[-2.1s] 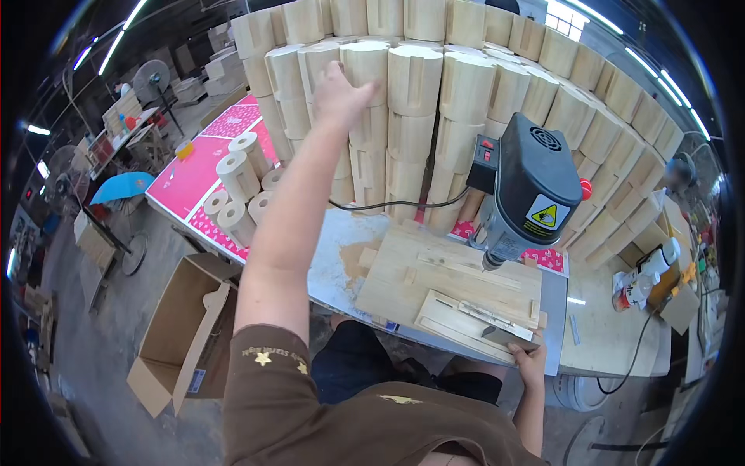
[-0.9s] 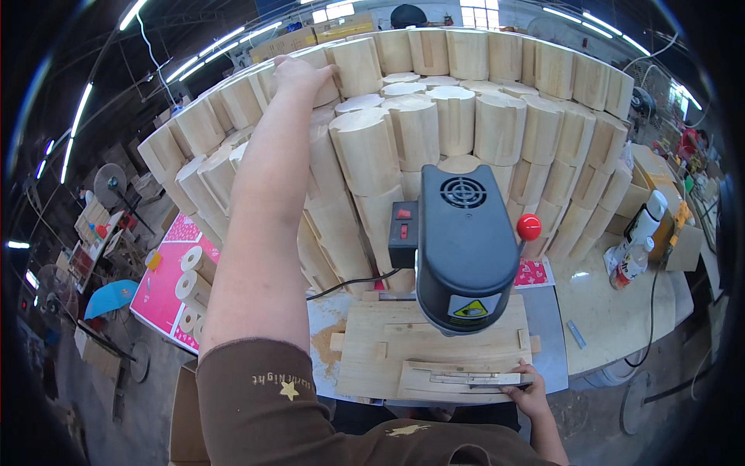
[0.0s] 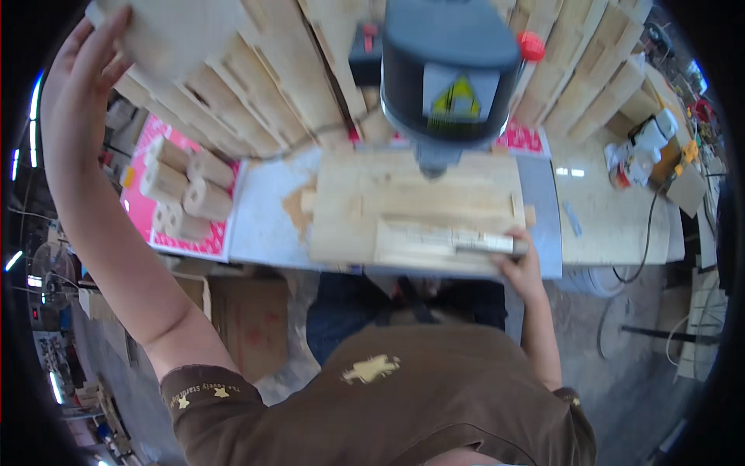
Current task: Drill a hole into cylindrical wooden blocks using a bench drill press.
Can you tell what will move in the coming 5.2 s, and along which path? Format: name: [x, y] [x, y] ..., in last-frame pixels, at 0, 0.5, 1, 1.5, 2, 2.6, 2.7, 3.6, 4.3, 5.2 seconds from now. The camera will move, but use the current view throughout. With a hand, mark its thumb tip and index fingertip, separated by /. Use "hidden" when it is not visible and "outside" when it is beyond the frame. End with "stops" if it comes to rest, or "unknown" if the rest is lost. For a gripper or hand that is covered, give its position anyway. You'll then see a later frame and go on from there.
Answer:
cylindrical wooden block: [175, 33] [370, 244] [410, 235] [428, 195] [414, 193] [413, 198] [414, 196] [442, 196] [443, 192] [364, 236]
wooden jig with metal guide: [448, 243] [459, 239] [449, 236] [454, 202] [446, 200] [445, 203] [446, 203] [472, 201] [473, 198] [447, 241]
drill press feed lever with red knob: [529, 50] hidden hidden hidden hidden [505, 178] [500, 181] [505, 181] hidden hidden
left hand: [119, 17]/[119, 9] [387, 242]/[387, 214] [396, 179]/[404, 184] [413, 239]/[388, 199] [394, 229]/[379, 197] [393, 229]/[378, 196] [393, 228]/[379, 197] [414, 227]/[403, 196] [418, 223]/[407, 198] [338, 225]/[337, 244]
right hand: [493, 258]/[506, 236] [498, 231]/[505, 212] [484, 233]/[491, 214] [494, 203]/[504, 188] [515, 156]/[521, 130] [507, 198]/[504, 192] [488, 201]/[487, 195] [502, 203]/[498, 198] [523, 83]/[522, 63] [490, 230]/[489, 209]

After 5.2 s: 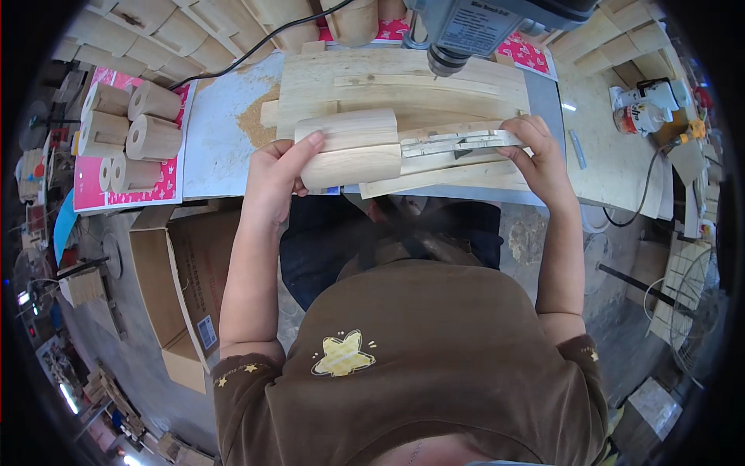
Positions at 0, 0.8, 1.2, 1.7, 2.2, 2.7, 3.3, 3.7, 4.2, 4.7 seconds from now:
cylindrical wooden block: [348, 148] [420, 97] [408, 100] [408, 102] [443, 101] [442, 104] [444, 102] [380, 122] [361, 143] [414, 124]
wooden jig with metal guide: [452, 157] [458, 108] [450, 110] [449, 112] [483, 114] [480, 115] [483, 113] [457, 133] [449, 150] [459, 136]
left hand: [316, 133]/[314, 158] [397, 147]/[372, 107] [385, 139]/[367, 103] [384, 139]/[368, 102] [411, 138]/[397, 102] [414, 138]/[399, 101] [416, 136]/[401, 104] [357, 156]/[347, 129] [330, 122]/[328, 148] [389, 120]/[376, 133]
right hand: [503, 151]/[505, 127] [493, 114]/[499, 90] outside [521, 116]/[516, 110] unknown

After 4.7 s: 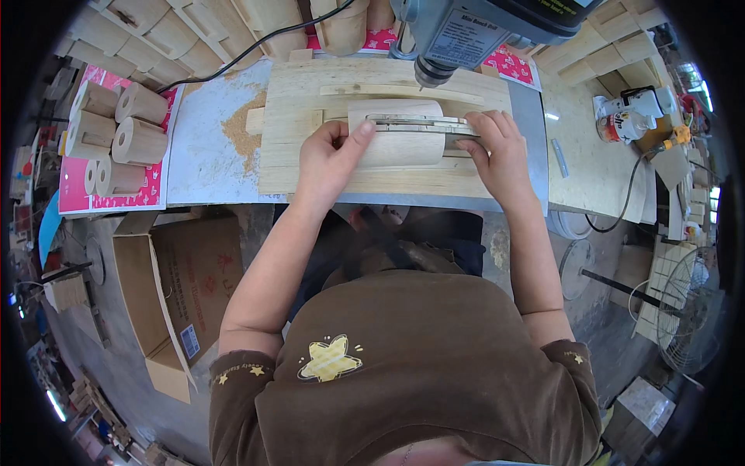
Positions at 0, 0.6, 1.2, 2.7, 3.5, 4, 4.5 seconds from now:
cylindrical wooden block: [396, 133] [390, 110] [388, 113] [419, 109] [314, 131] [46, 202] [66, 172]
wooden jig with metal guide: [440, 144] [430, 120] [430, 120] [460, 121] [433, 154] [425, 165] [421, 160]
drill press feed lever with red knob: hidden hidden [553, 82] [619, 20] hidden hidden hidden
left hand: [371, 129]/[358, 142] [365, 147]/[346, 108] [365, 147]/[346, 109] [392, 144]/[375, 109] [286, 158]/[273, 146] [86, 168]/[68, 168] [82, 166]/[72, 160]
right hand: [463, 143]/[467, 120] [469, 112]/[505, 62] [566, 104]/[548, 92] outside [494, 160]/[495, 141] [483, 177]/[486, 160] [481, 176]/[485, 157]

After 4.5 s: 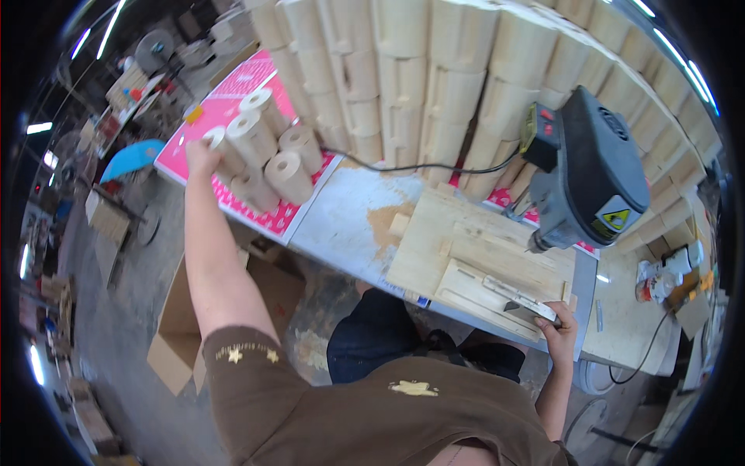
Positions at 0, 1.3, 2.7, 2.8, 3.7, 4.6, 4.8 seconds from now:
cylindrical wooden block: hidden outside [443, 285] [453, 287] [493, 254] [486, 253] [485, 254]
wooden jig with metal guide: [501, 299] [493, 303] [507, 302] [505, 301] [516, 268] [512, 268] [509, 269]
drill press feed lever with red knob: hidden [574, 193] hidden hidden hidden [591, 262] [569, 266]
left hand: [220, 155]/[212, 142] outside [473, 274]/[469, 259] [481, 274]/[473, 263] [476, 282]/[467, 241] [467, 276]/[463, 244] [466, 276]/[462, 245]
right hand: [538, 320]/[545, 307] [519, 326]/[528, 309] [541, 306]/[542, 292] [539, 305]/[541, 291] [539, 272]/[548, 257] [588, 277]/[588, 288] [556, 281]/[559, 277]

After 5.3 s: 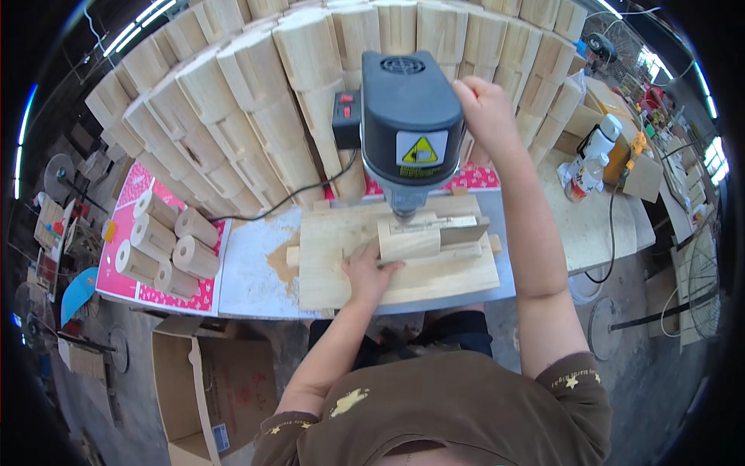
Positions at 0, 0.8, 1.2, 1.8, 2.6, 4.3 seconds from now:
cylindrical wooden block: [410, 236] [406, 236] [405, 235] [333, 262] [393, 243] [408, 236]
wooden jig with metal guide: [440, 239] [436, 236] [435, 235] [417, 256] [422, 244] [437, 236]
drill press feed lever with red knob: [469, 103] [478, 182] hidden hidden hidden [515, 120]
left hand: [400, 265]/[382, 241] [398, 264]/[379, 237] [398, 261]/[384, 239] [317, 264]/[314, 267] [389, 278]/[364, 248] [397, 265]/[378, 237]
right hand: [458, 80]/[461, 94] [474, 190]/[474, 185] [461, 149]/[466, 127] [456, 243]/[454, 226] [445, 235]/[443, 214] [490, 115]/[485, 110]

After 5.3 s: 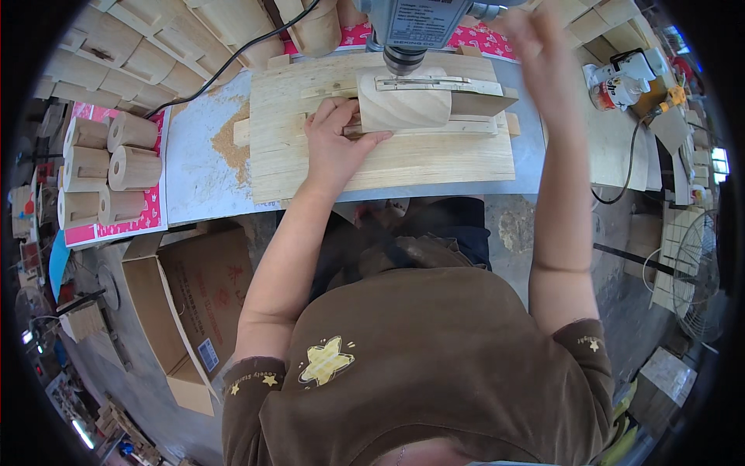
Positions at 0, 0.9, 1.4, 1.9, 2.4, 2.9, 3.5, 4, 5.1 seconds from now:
cylindrical wooden block: [404, 100] [389, 135] [381, 103] [376, 104] [381, 103] [376, 99] [412, 97] [410, 98] [126, 168]
wooden jig with metal guide: [446, 107] [435, 140] [422, 109] [420, 109] [425, 109] [420, 104] [454, 104] [452, 107] [431, 152]
drill press feed lever with red knob: hidden hidden hidden outside [507, 70] [559, 31] [528, 65] [550, 43] hidden
left hand: [393, 136]/[373, 108] [339, 122]/[342, 141] [365, 143]/[335, 105] [360, 143]/[336, 112] [362, 142]/[337, 107] [365, 139]/[339, 101] [391, 136]/[366, 98] [386, 140]/[362, 99] [139, 177]/[117, 166]
right hand: [514, 27]/[517, 14] [463, 135]/[465, 111] [451, 101]/[462, 58] outside [499, 99]/[488, 93] [570, 8]/[567, 27] [532, 89]/[516, 80] [556, 25]/[539, 31] [492, 160]/[496, 146]

